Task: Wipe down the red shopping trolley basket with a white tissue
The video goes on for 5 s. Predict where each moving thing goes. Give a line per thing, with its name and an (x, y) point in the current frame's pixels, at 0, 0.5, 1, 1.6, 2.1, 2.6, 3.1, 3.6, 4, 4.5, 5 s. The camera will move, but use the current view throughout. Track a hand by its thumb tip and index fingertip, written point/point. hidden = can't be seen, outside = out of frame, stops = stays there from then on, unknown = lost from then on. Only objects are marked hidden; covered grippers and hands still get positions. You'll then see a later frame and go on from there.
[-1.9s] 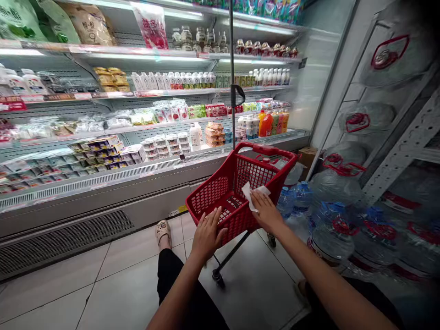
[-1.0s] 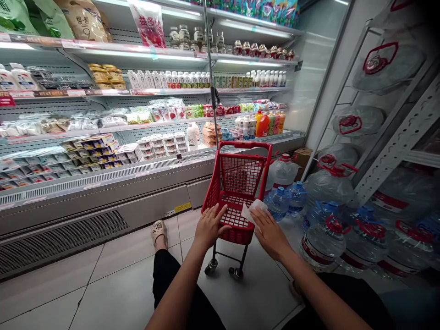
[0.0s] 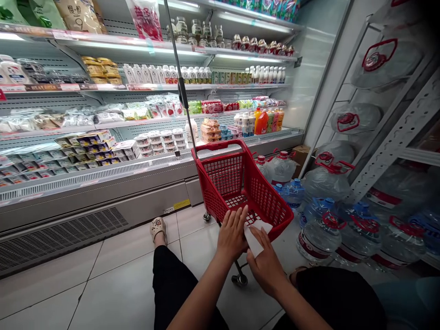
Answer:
red shopping trolley: (239, 192) (243, 195) (246, 200) (252, 203) (258, 205) (260, 206) (256, 204) (257, 204) (255, 203) (257, 204) (250, 200)
white tissue: (256, 235) (286, 229) (265, 213) (269, 215) (251, 215) (233, 202) (270, 221) (238, 214) (266, 224) (235, 205) (255, 214)
left hand: (251, 232)/(247, 208) (233, 215)/(233, 194) (245, 225)/(250, 203) (239, 217)/(240, 198) (229, 203)/(231, 192) (230, 205)/(231, 190) (230, 209)/(232, 197) (231, 209)/(232, 192) (228, 207)/(229, 190) (234, 209)/(234, 192) (239, 211)/(239, 196)
right hand: (251, 249)/(250, 227) (279, 238)/(278, 219) (253, 222)/(256, 204) (263, 223)/(263, 204) (247, 223)/(243, 205) (221, 216)/(223, 197) (265, 228)/(265, 209) (239, 224)/(230, 205) (262, 242)/(260, 216) (235, 214)/(232, 197) (258, 226)/(259, 206)

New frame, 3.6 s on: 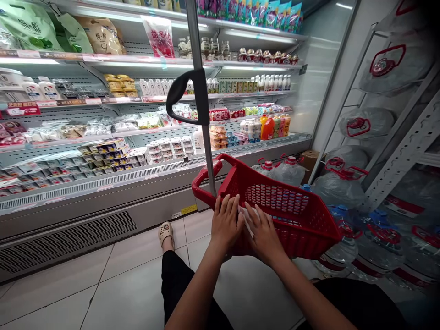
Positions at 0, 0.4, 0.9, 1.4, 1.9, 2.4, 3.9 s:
red shopping trolley: (267, 209) (264, 208) (267, 208) (260, 204) (257, 203) (255, 202) (254, 200)
white tissue: (248, 218) (276, 229) (244, 210) (265, 219) (269, 216) (255, 216) (269, 246)
right hand: (249, 228)/(240, 209) (273, 248)/(270, 221) (245, 218)/(242, 201) (268, 231)/(269, 211) (282, 225)/(272, 208) (257, 227)/(248, 209) (278, 263)/(263, 238)

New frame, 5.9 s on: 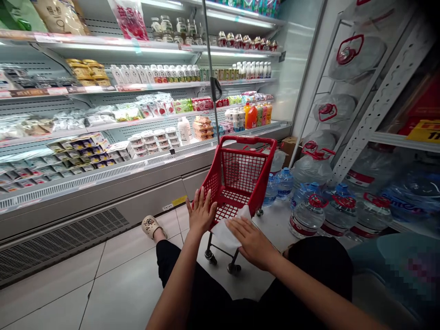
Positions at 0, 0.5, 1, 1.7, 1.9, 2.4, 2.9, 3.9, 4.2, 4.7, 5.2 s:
red shopping trolley: (237, 188) (238, 192) (246, 192) (248, 191) (250, 190) (247, 191) (241, 194) (240, 195) (246, 193) (248, 190) (237, 189)
white tissue: (232, 227) (258, 194) (239, 209) (258, 200) (290, 179) (272, 192) (285, 175) (263, 211) (276, 204) (259, 229) (286, 205)
left hand: (215, 203)/(211, 190) (215, 212)/(211, 198) (219, 212)/(214, 196) (240, 213)/(235, 198) (241, 214)/(236, 198) (241, 216)/(236, 199) (262, 230)/(253, 206) (268, 240)/(249, 200) (239, 209)/(237, 199) (246, 208)/(243, 197) (251, 215)/(253, 201)
right hand: (242, 243)/(226, 224) (262, 203)/(251, 189) (248, 222)/(230, 208) (264, 211)/(251, 195) (293, 191)/(286, 173) (277, 204)/(264, 188) (284, 188)/(279, 171) (266, 228)/(258, 210) (282, 222)/(276, 203) (248, 240)/(248, 220) (286, 216)/(279, 203)

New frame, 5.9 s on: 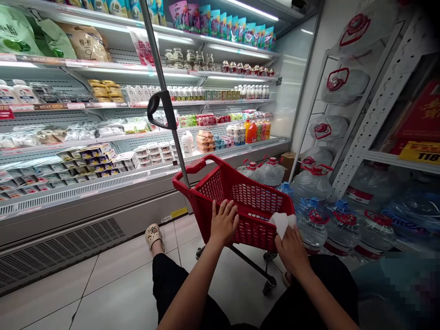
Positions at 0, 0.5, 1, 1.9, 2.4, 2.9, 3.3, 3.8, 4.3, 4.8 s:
white tissue: (283, 223) (262, 216) (262, 212) (252, 214) (285, 216) (255, 228) (249, 243) (250, 237) (241, 218) (238, 202)
left hand: (237, 214)/(238, 206) (236, 219)/(241, 206) (238, 215)/(239, 201) (243, 220)/(244, 201) (232, 214)/(234, 198) (227, 213)/(225, 198) (230, 229)/(228, 214) (240, 229)/(237, 214) (218, 228)/(214, 210) (201, 210)/(195, 198)
right hand: (275, 237)/(273, 223) (260, 228)/(257, 211) (255, 222)/(253, 205) (242, 223)/(241, 207) (284, 226)/(282, 215) (252, 239)/(249, 230) (254, 260)/(241, 243) (254, 258)/(244, 237) (256, 225)/(241, 216) (246, 210)/(236, 198)

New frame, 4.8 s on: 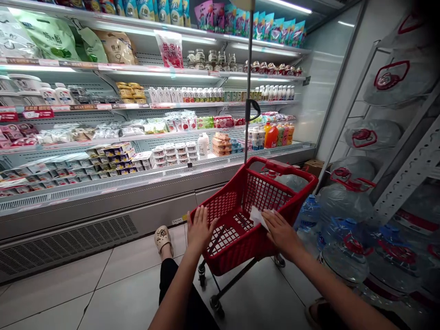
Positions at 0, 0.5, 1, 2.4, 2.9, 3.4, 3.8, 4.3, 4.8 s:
red shopping trolley: (249, 215) (259, 209) (259, 205) (244, 201) (247, 202) (244, 198) (245, 194) (238, 193) (244, 196)
white tissue: (261, 217) (278, 205) (277, 204) (239, 218) (265, 201) (252, 225) (271, 213) (250, 219) (260, 211)
right hand: (270, 228)/(258, 212) (292, 219)/(277, 204) (280, 222)/(270, 202) (238, 228)/(233, 215) (270, 210)/(264, 198) (256, 238)/(248, 222) (269, 222)/(266, 209) (251, 233)/(246, 218) (260, 224)/(260, 209)

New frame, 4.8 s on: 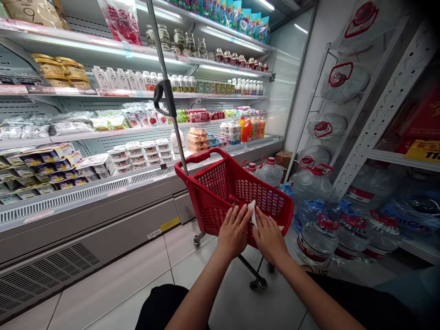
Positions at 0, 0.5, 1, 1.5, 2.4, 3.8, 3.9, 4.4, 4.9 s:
red shopping trolley: (234, 198) (240, 202) (246, 205) (253, 208) (253, 207) (228, 205) (228, 205) (231, 206) (234, 205)
white tissue: (253, 212) (268, 220) (241, 208) (225, 204) (243, 209) (231, 247) (232, 249) (267, 227) (237, 247)
left hand: (244, 232)/(252, 210) (220, 219)/(228, 196) (214, 214)/(224, 193) (221, 210)/(225, 196) (242, 222)/(242, 201) (223, 217)/(219, 203) (228, 223)/(223, 207) (236, 233)/(233, 211) (225, 223)/(229, 208)
right hand: (255, 227)/(253, 209) (274, 235)/(271, 215) (242, 222)/(239, 207) (223, 220)/(220, 202) (245, 215)/(242, 201) (239, 255)/(225, 240) (241, 257)/(224, 242) (290, 238)/(272, 226) (243, 266)/(225, 244)

